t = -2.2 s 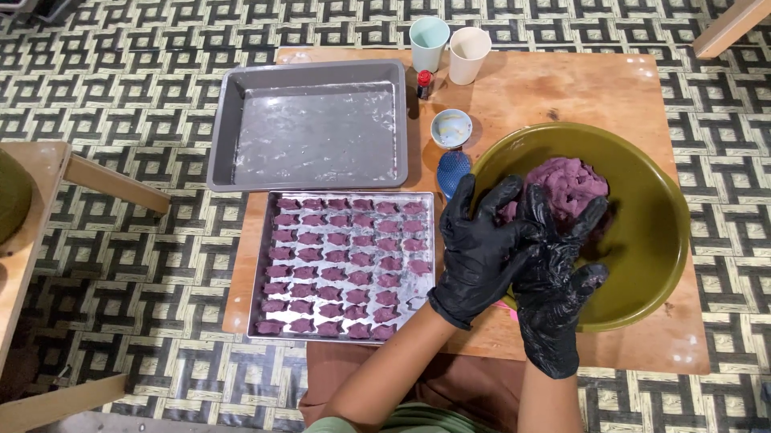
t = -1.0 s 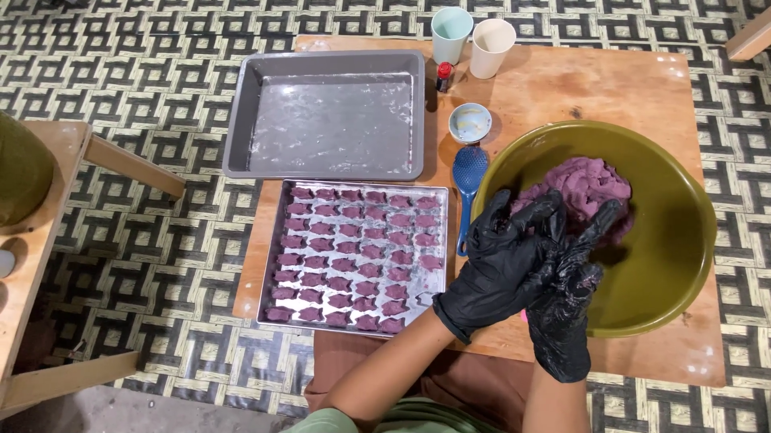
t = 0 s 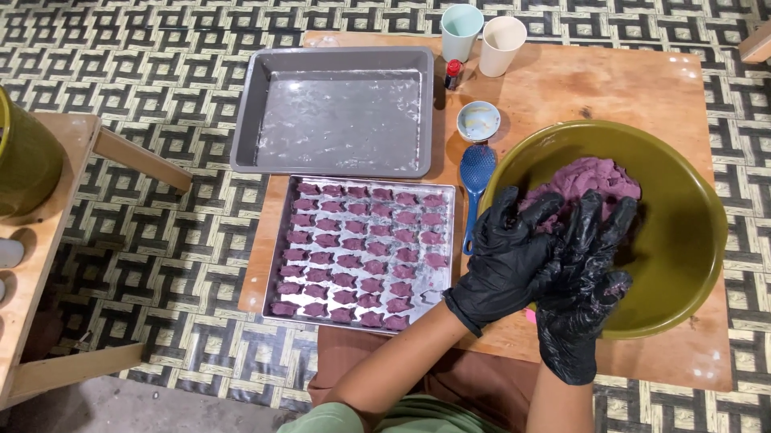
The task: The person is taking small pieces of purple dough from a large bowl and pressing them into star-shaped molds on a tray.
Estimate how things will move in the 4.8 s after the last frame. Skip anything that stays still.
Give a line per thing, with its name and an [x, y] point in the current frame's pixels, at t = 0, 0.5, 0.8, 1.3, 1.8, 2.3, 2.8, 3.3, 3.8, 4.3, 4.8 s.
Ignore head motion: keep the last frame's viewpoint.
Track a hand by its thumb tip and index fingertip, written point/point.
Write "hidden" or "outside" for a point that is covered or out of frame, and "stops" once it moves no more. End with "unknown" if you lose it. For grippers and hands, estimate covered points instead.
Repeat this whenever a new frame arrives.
left hand: [559, 258]/[565, 235] [553, 269]/[565, 245] [558, 282]/[564, 261] [572, 307]/[578, 288] [577, 323]/[585, 298] [569, 301]/[571, 255] [569, 305]/[568, 267] [555, 289]/[563, 254] [550, 289]/[542, 238] [525, 286]/[517, 279] [531, 264]/[533, 245]
right hand: [644, 275]/[659, 216] [675, 294]/[681, 234] [676, 284]/[675, 227] [672, 282]/[666, 220] [664, 273]/[653, 216] [618, 294]/[614, 257] [619, 314]/[623, 289] [618, 233]/[636, 231] [600, 194]/[635, 208] [557, 199]/[616, 193] [530, 196]/[558, 174]

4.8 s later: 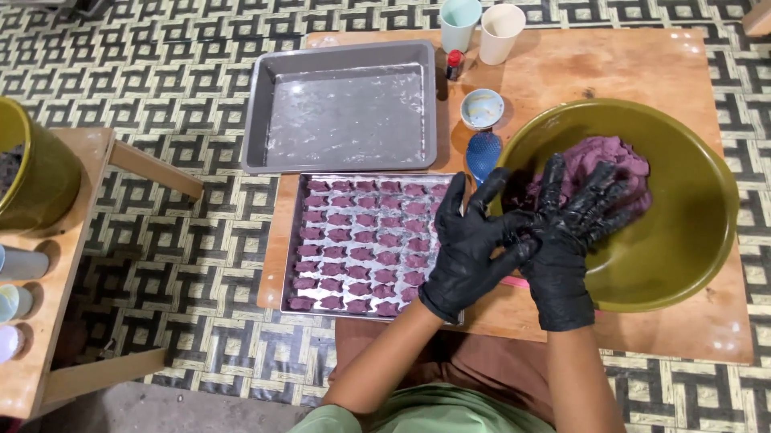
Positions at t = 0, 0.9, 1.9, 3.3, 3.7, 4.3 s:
left hand: [533, 240]/[534, 221] [541, 237]/[539, 209] [574, 219]/[587, 194] [541, 280]/[541, 268] [532, 276]/[537, 257] [538, 280]/[541, 243]
right hand: [531, 179]/[557, 154] [530, 193]/[555, 156] [685, 238]/[609, 171] [551, 210]/[545, 199] [523, 240]/[525, 223] [530, 186]/[534, 163]

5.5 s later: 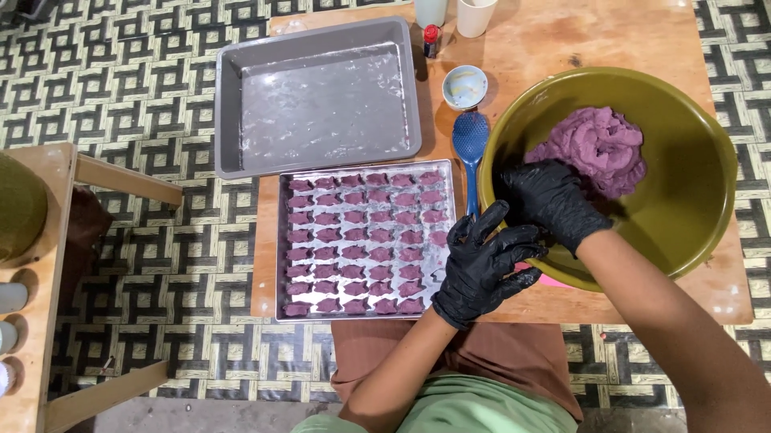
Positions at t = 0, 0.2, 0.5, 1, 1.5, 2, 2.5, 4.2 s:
small piece of purple dough: [519, 188] [518, 192] [546, 144] [603, 144] [600, 207] [605, 199] [630, 197] [584, 176]
right hand: [514, 206]/[516, 195] [519, 199]/[509, 180] [549, 151]/[543, 128] [611, 148]/[606, 121] [631, 178]/[611, 160] [642, 174]/[605, 155] [681, 187]/[659, 154] [616, 189]/[615, 168]

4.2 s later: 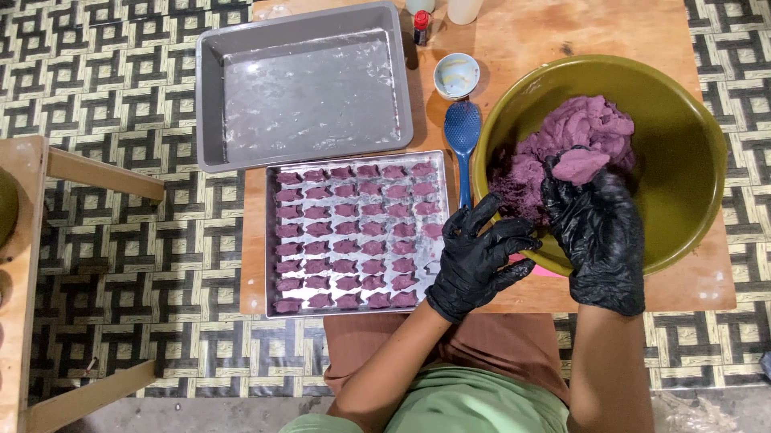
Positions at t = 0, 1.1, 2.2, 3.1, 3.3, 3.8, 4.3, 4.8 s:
small piece of purple dough: [579, 166] [582, 184] [565, 179] [574, 176] [582, 182] [588, 182] [591, 179] [606, 177]
left hand: [528, 258]/[532, 242] [531, 256]/[534, 240] [531, 255]/[533, 238] [531, 255]/[532, 238] [532, 255]/[533, 238] [532, 256]/[535, 238] [535, 259]/[539, 240] [541, 269]/[542, 233]
right hand: [612, 179]/[610, 157] [610, 176]/[589, 186] [563, 187]/[567, 161] [554, 178]/[567, 154] [563, 179]/[571, 174] [582, 173]/[588, 156] [577, 164]/[607, 151] [609, 224]/[663, 218]

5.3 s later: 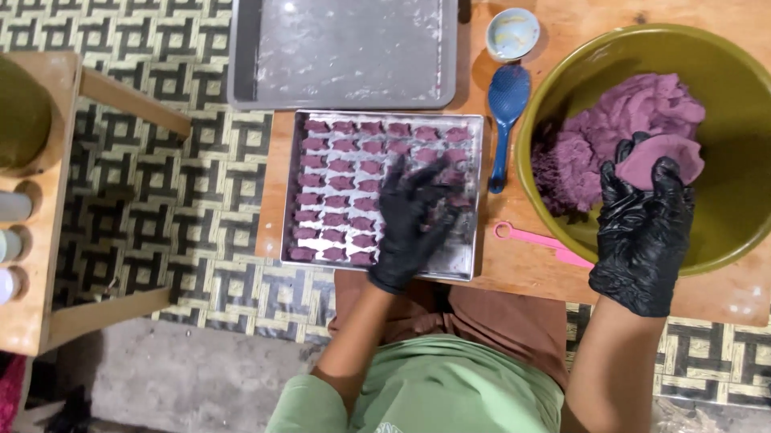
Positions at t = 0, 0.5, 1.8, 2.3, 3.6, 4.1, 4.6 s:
small piece of purple dough: [659, 161] [655, 159] [648, 150] [648, 151] [662, 149] stops
left hand: [460, 220]/[444, 185] [455, 252]/[456, 230] [661, 160]/[669, 120] [650, 157]/[654, 132] [656, 160]/[667, 123] [648, 164]/[661, 130] [644, 164]/[646, 143]
right hand: [660, 180]/[670, 156] [656, 171]/[661, 143] [647, 272]/[641, 238] [638, 279]/[627, 242] [714, 166]/[667, 121] [716, 164]/[671, 114] [713, 166]/[673, 121]

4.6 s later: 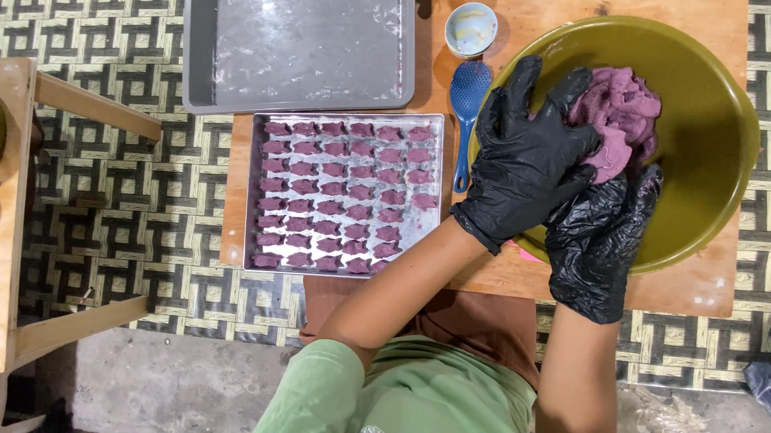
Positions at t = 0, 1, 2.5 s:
small piece of purple dough: [608, 154] [589, 155] [571, 167]
small metal cookie cutter: [593, 152] [568, 160] hidden
left hand: [588, 169]/[589, 148] [581, 181]/[572, 131] [567, 181]/[567, 136]
right hand: [651, 171]/[616, 124] [637, 170]/[604, 133] [618, 166]/[582, 147]

